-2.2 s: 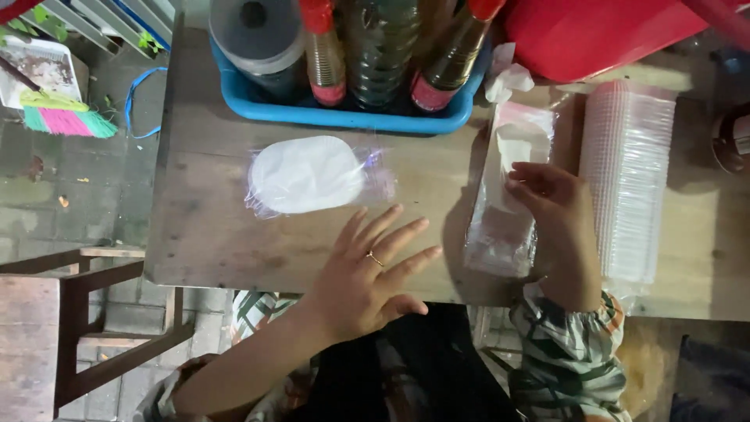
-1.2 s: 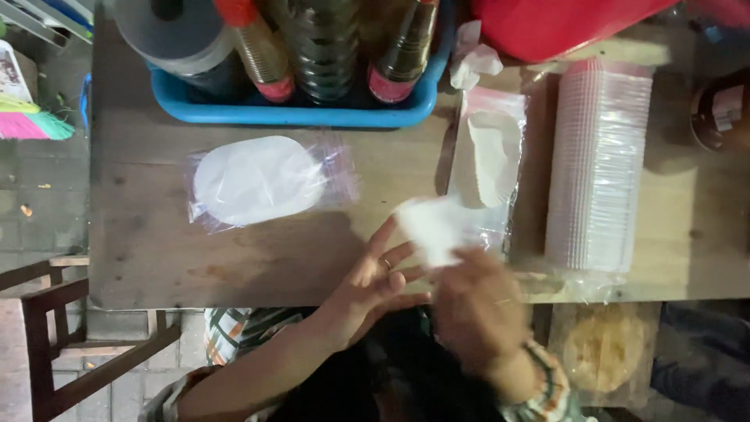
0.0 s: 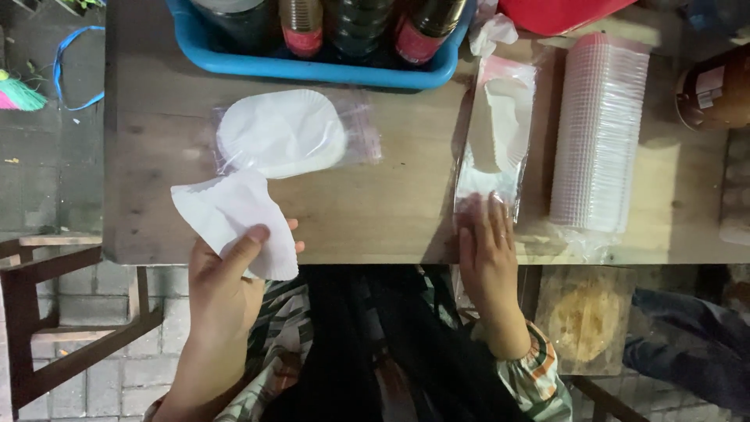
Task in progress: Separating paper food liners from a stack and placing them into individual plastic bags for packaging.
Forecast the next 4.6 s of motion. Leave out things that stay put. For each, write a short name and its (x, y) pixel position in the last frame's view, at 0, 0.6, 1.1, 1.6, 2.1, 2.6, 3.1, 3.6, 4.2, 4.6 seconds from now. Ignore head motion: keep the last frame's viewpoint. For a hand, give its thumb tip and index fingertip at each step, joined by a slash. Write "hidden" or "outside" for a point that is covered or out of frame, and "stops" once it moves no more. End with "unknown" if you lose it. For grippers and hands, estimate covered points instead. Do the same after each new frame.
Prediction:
white fluted paper liner: (237, 219) (220, 235) (221, 237) (225, 238) (227, 237) (226, 236) (359, 317) (373, 302) (353, 286) (360, 281)
clear plastic bag: (492, 158) (492, 158) (492, 158) (492, 153) (490, 152) (484, 219) (444, 242) (369, 269) (365, 244) (370, 245)
left hand: (263, 228)/(264, 210) (246, 242)/(251, 218) (247, 241)/(254, 220) (253, 243)/(259, 222) (251, 243)/(256, 221) (244, 246)/(250, 211) (341, 309)/(350, 310) (346, 290)/(362, 278) (331, 271)/(351, 266) (338, 283)/(361, 264)
right hand: (461, 227)/(480, 196) (451, 230)/(469, 202) (461, 226)/(468, 213) (467, 221)/(471, 217) (481, 224)/(480, 222) (496, 273)/(500, 278) (489, 248)/(491, 241) (393, 259)/(401, 234) (419, 217)/(417, 194) (419, 230)/(429, 184)

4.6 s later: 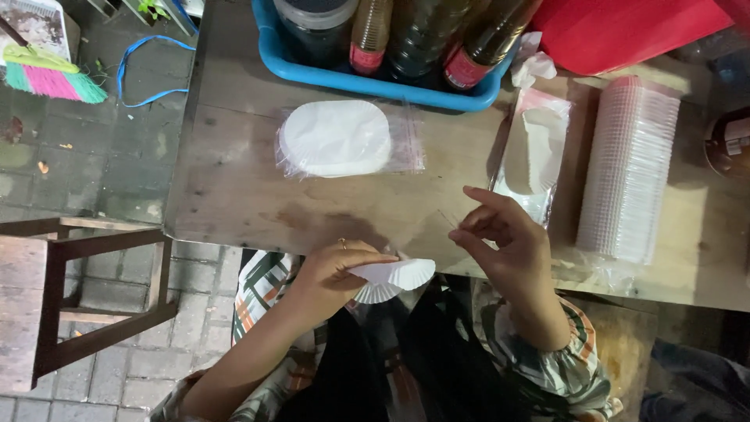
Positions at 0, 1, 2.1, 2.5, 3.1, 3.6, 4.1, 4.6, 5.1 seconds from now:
white fluted paper liner: (393, 278) (363, 261) (395, 286) (493, 241) (502, 242) (502, 243) (483, 245) stops
clear plastic bag: (410, 240) (381, 225) (394, 240) (338, 216) (280, 171) (316, 137) (326, 135) stops
left hand: (371, 277)/(395, 261) (335, 269)/(362, 244) (380, 288)/(382, 269) (309, 249)/(333, 224) (279, 134)/(337, 99) (366, 161)/(353, 122) (362, 157)/(350, 136) (357, 151)/(353, 135) (372, 141)/(355, 133)

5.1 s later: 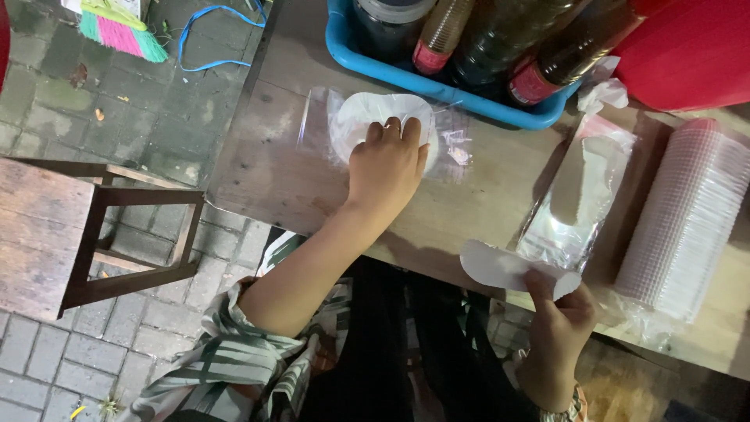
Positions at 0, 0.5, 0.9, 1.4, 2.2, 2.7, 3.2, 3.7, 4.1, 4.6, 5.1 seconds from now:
white fluted paper liner: (516, 268) (518, 267) (519, 267) (529, 271) (521, 272) (506, 280) (515, 278) (601, 297) (597, 299) (607, 303) (580, 296)
clear plastic bag: (375, 127) (378, 126) (378, 126) (365, 152) (385, 228) (426, 218) (423, 218) (459, 235) (459, 256) (452, 148) (403, 132)
left hand: (421, 144)/(406, 133) (395, 152)/(414, 120) (385, 158)/(399, 155) (363, 127)/(365, 130) (358, 221)/(385, 215) (449, 247)/(426, 238) (437, 245)/(455, 231) (467, 297)/(479, 265) (473, 280)/(473, 278) (424, 152)/(425, 148) (363, 143)/(376, 152)
right hand: (531, 273)/(535, 266) (532, 273)/(537, 267) (533, 274)/(538, 267) (540, 275)/(542, 271) (543, 272)/(536, 273) (538, 306)/(576, 273) (546, 280)/(570, 271) (626, 319)/(648, 309) (623, 321)/(644, 313) (633, 328)/(644, 322) (605, 315)/(626, 303)

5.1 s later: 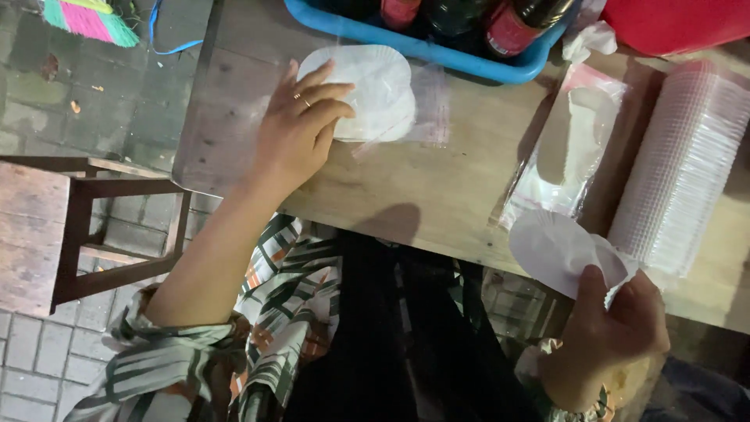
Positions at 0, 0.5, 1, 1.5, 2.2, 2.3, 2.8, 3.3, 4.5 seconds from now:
white fluted paper liner: (567, 256) (542, 251) (466, 205) (424, 139) (456, 125) (455, 128) (454, 129) (495, 105) (483, 109)
clear plastic bag: (373, 94) (358, 94) (347, 92) (355, 90) (357, 80) (355, 80) (367, 83) (356, 80) (365, 100)
left hand: (332, 109)/(346, 118) (372, 143)/(380, 133) (352, 125)/(353, 118) (351, 124)/(362, 109) (351, 111)/(358, 100) (355, 108)/(359, 107) (367, 112)/(365, 110) (362, 115)/(374, 100) (377, 130)/(387, 101)
right hand: (593, 273)/(615, 259) (570, 265)/(581, 248) (489, 206)/(509, 191) (453, 138)/(463, 117) (484, 126)/(499, 107) (484, 128)/(496, 109) (481, 127)/(494, 110) (520, 112)/(527, 98) (514, 114)/(519, 102)

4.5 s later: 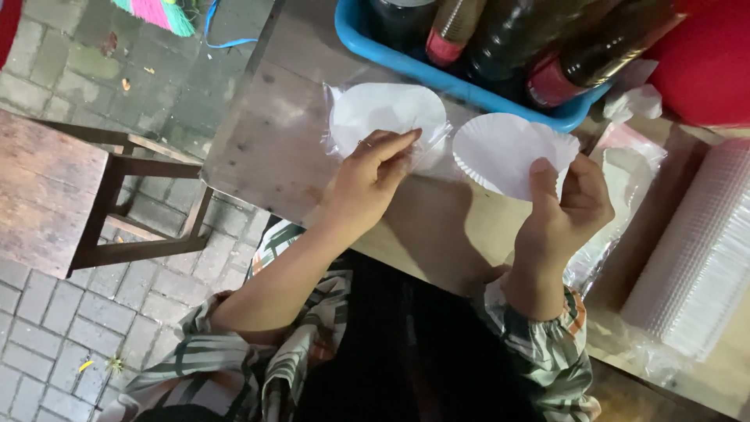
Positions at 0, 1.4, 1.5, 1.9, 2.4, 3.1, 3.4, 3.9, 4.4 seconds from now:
white fluted paper liner: (513, 155) (506, 180) (506, 181) (503, 170) (506, 170) (511, 159) (492, 156) (446, 142) (434, 136)
clear plastic bag: (396, 129) (410, 113) (410, 114) (410, 114) (412, 114) (413, 126) (422, 125) (415, 127) (412, 125)
left hand: (403, 159)/(417, 133) (446, 171)/(458, 131) (447, 171)/(459, 131) (443, 175)/(463, 135) (453, 174)/(468, 137) (466, 161)/(484, 120) (475, 156)/(499, 121) (456, 152)/(492, 129) (448, 170)/(486, 156)
right hand: (544, 165)/(551, 154) (539, 180)/(610, 152) (538, 178)/(606, 149) (538, 170)/(598, 135) (539, 169)/(599, 137) (531, 168)/(581, 138) (501, 170)/(549, 128) (485, 176)/(517, 127) (478, 183)/(507, 131)

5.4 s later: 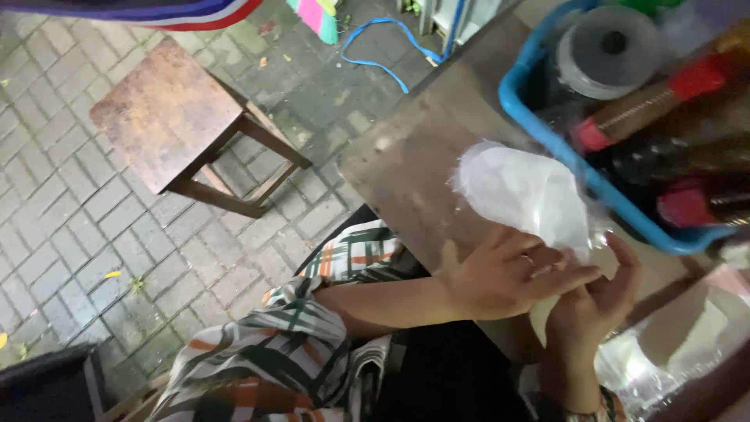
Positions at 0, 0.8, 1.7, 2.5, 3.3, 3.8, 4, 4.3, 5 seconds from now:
white fluted paper liner: (551, 211) (553, 222) (564, 223) (559, 215) (552, 213) (545, 204) (544, 203) (536, 204) (530, 208)
clear plastic bag: (545, 188) (555, 192) (574, 199) (557, 200) (551, 203) (542, 196) (541, 195) (541, 200) (540, 211)
left hand: (560, 264)/(593, 265) (550, 257)/(588, 267) (562, 257)/(592, 271) (553, 246)/(594, 248) (564, 273)/(597, 275) (562, 264)/(594, 259) (564, 271)/(596, 267) (563, 282)/(593, 281) (571, 290)/(607, 301)
right hand: (570, 262)/(610, 240) (586, 259)/(626, 248) (574, 256)/(638, 239) (578, 264)/(643, 241) (577, 259)/(654, 240) (579, 259)/(657, 236) (574, 258)/(652, 235) (565, 257)/(651, 235) (570, 262)/(646, 230)

